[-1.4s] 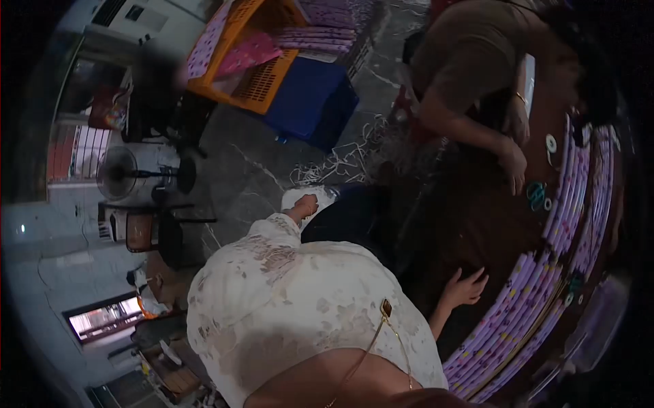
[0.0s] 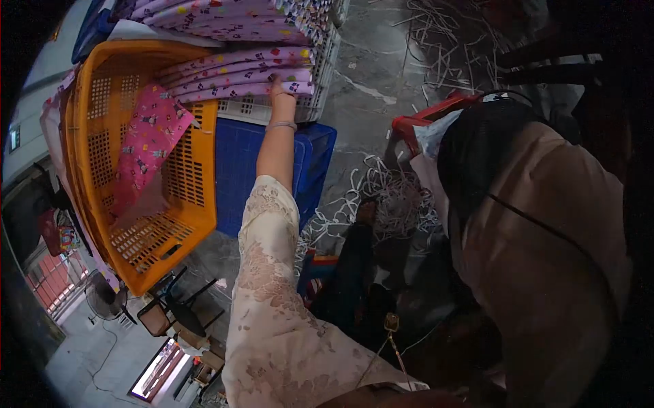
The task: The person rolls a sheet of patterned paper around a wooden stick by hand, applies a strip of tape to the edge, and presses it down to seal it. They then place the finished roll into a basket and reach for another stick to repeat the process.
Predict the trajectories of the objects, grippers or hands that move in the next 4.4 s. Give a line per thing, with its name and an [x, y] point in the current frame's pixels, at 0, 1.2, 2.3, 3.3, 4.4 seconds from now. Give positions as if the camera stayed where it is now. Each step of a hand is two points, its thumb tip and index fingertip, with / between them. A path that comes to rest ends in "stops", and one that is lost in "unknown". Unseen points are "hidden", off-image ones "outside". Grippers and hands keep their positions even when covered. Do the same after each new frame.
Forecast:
bunch of purple patterned paper rolls: [240, 86] outside outside [466, 382] [464, 365]
left hand: [276, 74]/[279, 75] outside outside [496, 394]/[497, 394] [487, 385]/[489, 389]
right hand: [460, 367]/[476, 369] outside outside [444, 407]/[443, 403] outside

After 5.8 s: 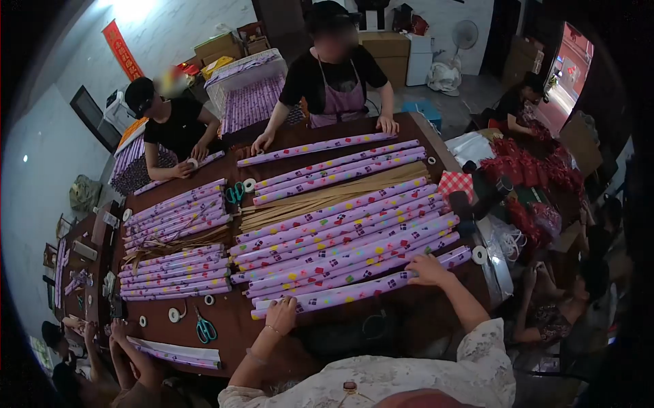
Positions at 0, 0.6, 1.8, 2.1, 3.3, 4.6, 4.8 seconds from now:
purple patterned paper roll: [360, 291] [358, 292] [366, 295] [370, 294] [353, 303] [370, 295] [370, 297]
left hand: [292, 309]/[292, 303] [289, 310]/[288, 302] [292, 320]/[294, 314] [297, 322]/[300, 313] [287, 321]/[290, 315] stops
right hand: [410, 284]/[409, 269] [414, 290]/[414, 276] [409, 293]/[412, 279] [406, 296]/[411, 284] [406, 295]/[408, 281] [404, 296]/[409, 282] [410, 291]/[420, 273]

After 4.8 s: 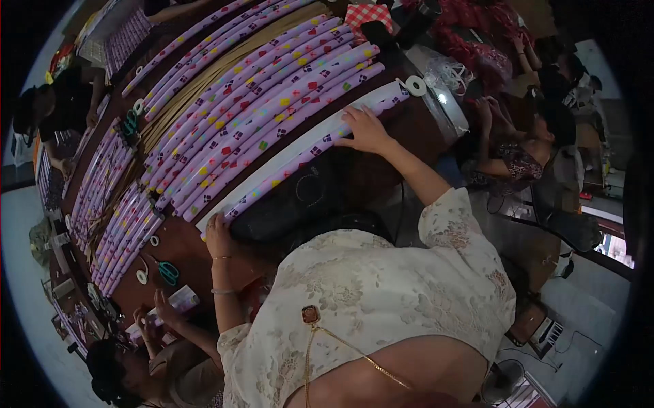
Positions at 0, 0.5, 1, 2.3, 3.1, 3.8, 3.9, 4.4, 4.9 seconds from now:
purple patterned paper roll: [294, 159] [298, 157] [302, 153] [270, 175] stops
white tape roll: [415, 86] [414, 83] [414, 76] [253, 186] [246, 186] [235, 199] stops
left hand: [226, 223]/[221, 213] [226, 222]/[221, 214] [226, 219]/[221, 212] [225, 202]/[226, 199] [211, 221]/[209, 224] [199, 233]/[198, 235] stops
right hand: [339, 139]/[345, 115] [412, 92]/[413, 85] [414, 82]/[419, 81] [259, 184]/[254, 183] [242, 192]/[247, 187] [231, 206]/[238, 198] stops

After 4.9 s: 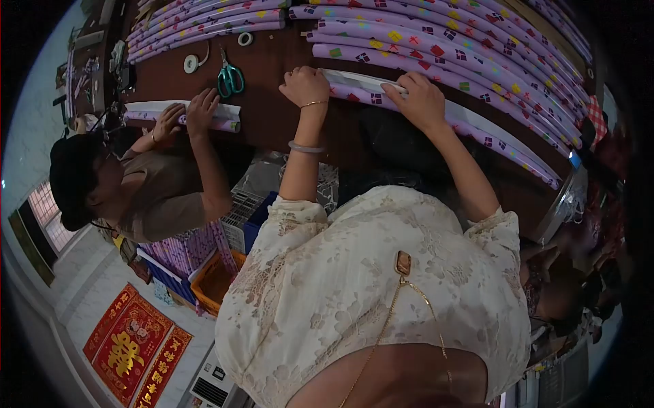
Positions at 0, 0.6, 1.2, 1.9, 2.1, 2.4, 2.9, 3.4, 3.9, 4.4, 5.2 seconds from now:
white tape roll: [395, 89] [496, 133] [494, 129] [492, 126] [490, 122] [488, 120] [487, 119] [486, 114] stops
left hand: [318, 72]/[311, 74] [317, 71]/[310, 73] [319, 71]/[312, 73] [320, 72]/[313, 73] [320, 72]/[312, 74] [318, 70]/[310, 72] [316, 68]/[297, 70] [326, 59]/[319, 57] [428, 88]/[423, 80] [330, 71]/[314, 67] [395, 96]/[392, 84]
right hand: [388, 88]/[399, 86] [487, 127]/[494, 131] [487, 122]/[500, 131] [485, 120]/[497, 123] [484, 118]/[495, 120] [483, 118]/[494, 119] [482, 116]/[493, 118] [482, 111]/[492, 113] stops

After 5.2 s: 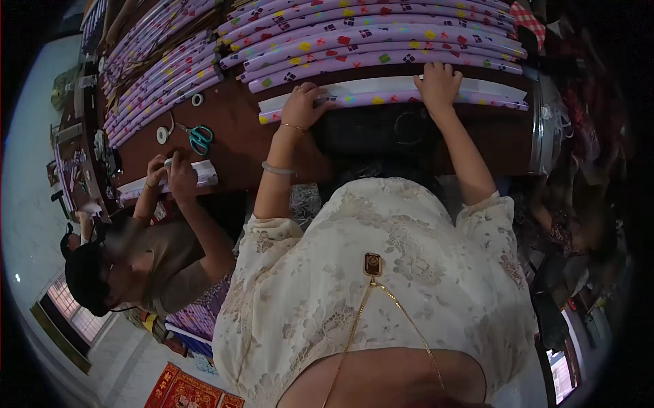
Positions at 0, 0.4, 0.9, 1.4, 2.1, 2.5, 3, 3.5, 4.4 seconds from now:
white tape roll: [423, 78] [407, 78] [406, 79] [407, 80] [406, 80] [405, 80] [405, 80] [493, 97] [514, 97]
left hand: [330, 102]/[323, 93] [312, 108]/[305, 102] [360, 87]/[352, 82] [342, 87]/[328, 88] [372, 84]/[355, 87] [344, 84]/[330, 83] [387, 82]/[368, 80] [388, 88]/[371, 87] [391, 88]/[375, 90]
right hand: [419, 78]/[430, 71] [402, 79]/[413, 75] [403, 79]/[412, 74] [403, 80]/[412, 74] [402, 79]/[410, 75] [401, 80]/[410, 74] [399, 84]/[412, 76] [480, 92]/[490, 94] [505, 95]/[517, 94]

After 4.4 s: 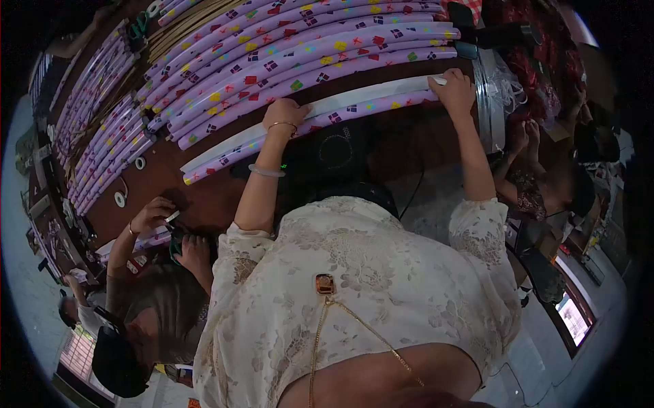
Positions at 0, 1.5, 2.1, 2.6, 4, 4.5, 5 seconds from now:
left hand: [310, 108]/[297, 113] [311, 108]/[296, 111] [309, 108]/[298, 111] [310, 108]/[298, 111] [307, 107]/[296, 109] [350, 101]/[352, 96] [400, 91]/[409, 86]
right hand: [432, 81]/[445, 76] [431, 79]/[449, 74] [378, 91]/[384, 88] [365, 91]/[368, 92] [339, 100]/[342, 100] [435, 96]/[440, 82] [441, 91]/[448, 83]

